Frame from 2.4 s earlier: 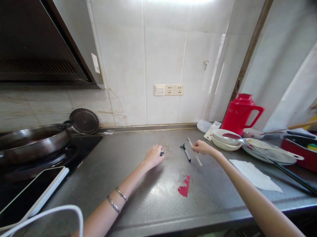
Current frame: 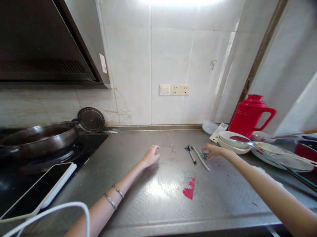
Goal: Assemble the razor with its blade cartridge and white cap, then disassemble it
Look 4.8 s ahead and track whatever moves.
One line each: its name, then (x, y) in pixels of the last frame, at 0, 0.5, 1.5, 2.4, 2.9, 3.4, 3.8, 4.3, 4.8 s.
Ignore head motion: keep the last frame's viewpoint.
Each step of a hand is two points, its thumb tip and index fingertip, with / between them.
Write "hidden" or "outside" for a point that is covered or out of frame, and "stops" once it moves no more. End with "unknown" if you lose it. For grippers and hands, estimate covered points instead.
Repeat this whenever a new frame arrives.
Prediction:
black and silver razor handle: (192, 156) (192, 156) (192, 156) (192, 156) (192, 156) (192, 156) (192, 156) (191, 153) (174, 149)
dark razor blade cartridge: (187, 147) (187, 147) (187, 147) (187, 147) (187, 147) (187, 147) (187, 148) (186, 146) (169, 138)
left hand: (158, 154)/(161, 150) (153, 155)/(156, 152) (141, 152)/(142, 151) (140, 153)/(141, 149) (140, 152)/(140, 149) (140, 152)/(141, 149) (140, 152)/(140, 149) (140, 152)/(141, 149) (145, 151)/(146, 149)
right hand: (209, 159)/(202, 152) (209, 158)/(201, 151) (172, 153)/(171, 148) (172, 153)/(171, 151) (172, 153)/(171, 147) (191, 148)/(191, 145) (192, 154)/(191, 154) (190, 152)/(191, 154) (171, 146)/(173, 146)

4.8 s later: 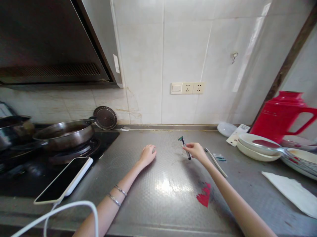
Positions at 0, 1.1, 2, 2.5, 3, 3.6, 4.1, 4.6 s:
black and silver razor handle: (187, 150) (160, 152) (159, 155) stops
white toothbrush: (216, 163) (216, 163) (216, 161) (209, 158) (170, 157) stops
dark razor blade cartridge: (181, 138) (159, 143) (158, 146) stops
left hand: (155, 151)/(156, 149) (160, 159)/(159, 163) (159, 155)/(155, 161) (159, 154)/(156, 159) (156, 156)/(155, 160) (156, 152)/(154, 158) (148, 147)/(146, 153) (148, 148)/(146, 154)
right hand: (183, 147)/(185, 147) (186, 151)/(186, 153) (217, 167)/(225, 173) (209, 164)/(213, 171) (171, 162)/(173, 166) (179, 158)/(181, 160) (230, 164)/(218, 149) (225, 161)/(217, 148)

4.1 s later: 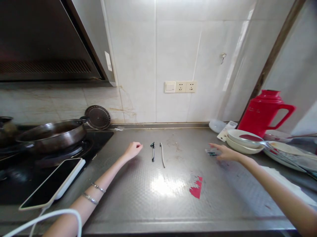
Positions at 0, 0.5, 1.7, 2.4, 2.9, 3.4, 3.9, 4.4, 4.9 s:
clear plastic case of blade cartridges: (212, 153) (211, 152) (170, 154) (168, 149) stops
left hand: (142, 145)/(140, 151) (143, 146)/(140, 152) (171, 161)/(170, 151) (170, 154)/(166, 150) (161, 146)/(160, 144) (144, 147)/(145, 144) (145, 150)/(145, 146) (153, 152)/(150, 154) (154, 154)/(152, 157)
right hand: (220, 158)/(209, 145) (215, 156)/(208, 144) (182, 162)/(173, 145) (189, 160)/(182, 149) (184, 149)/(181, 144) (185, 147)/(184, 146) stops

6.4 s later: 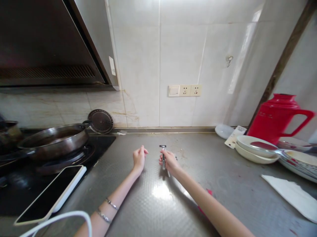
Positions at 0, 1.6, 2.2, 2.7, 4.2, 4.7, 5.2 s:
black and silver razor handle: (163, 157) hidden (160, 156) (161, 156) hidden (164, 146) (165, 147)
dark razor blade cartridge: (162, 146) hidden (155, 148) (156, 147) (163, 140) stops
left hand: (144, 146)/(148, 154) (141, 149)/(144, 155) (155, 149)/(157, 147) (156, 148)/(158, 149) (161, 140)/(163, 140) stops

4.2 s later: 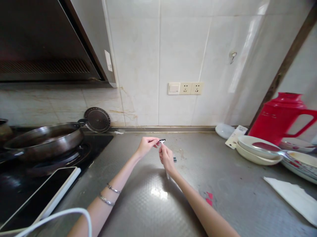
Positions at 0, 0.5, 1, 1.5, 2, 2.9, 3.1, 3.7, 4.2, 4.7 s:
black and silver razor handle: hidden (163, 148) (164, 148) (164, 147) (164, 147) (166, 149) (168, 151) (160, 152) (154, 148) (155, 151)
white toothbrush: (167, 174) (167, 174) (167, 174) (167, 174) (167, 174) (167, 174) (167, 174) (167, 174) (166, 168) (164, 167)
dark razor blade cartridge: (162, 140) (163, 140) (163, 140) (164, 139) (157, 147) hidden hidden hidden hidden hidden
left hand: (160, 140)/(161, 141) (160, 140)/(161, 140) (161, 140)/(162, 141) (161, 139)/(163, 140) (155, 147)/(157, 150) (158, 149)/(159, 147) (163, 154)/(163, 150) (164, 155)/(163, 152) (157, 152)/(157, 149) (156, 155)/(158, 152)

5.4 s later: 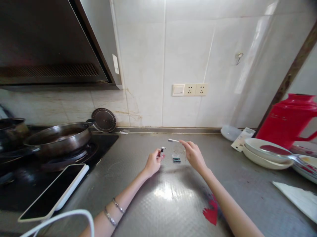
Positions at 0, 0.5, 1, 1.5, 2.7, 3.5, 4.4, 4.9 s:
white toothbrush: (180, 142) (177, 146) (176, 148) (177, 148) (176, 148) (177, 147) (178, 147) (175, 148)
right hand: (187, 148)/(180, 141) (184, 150)/(174, 145) stops

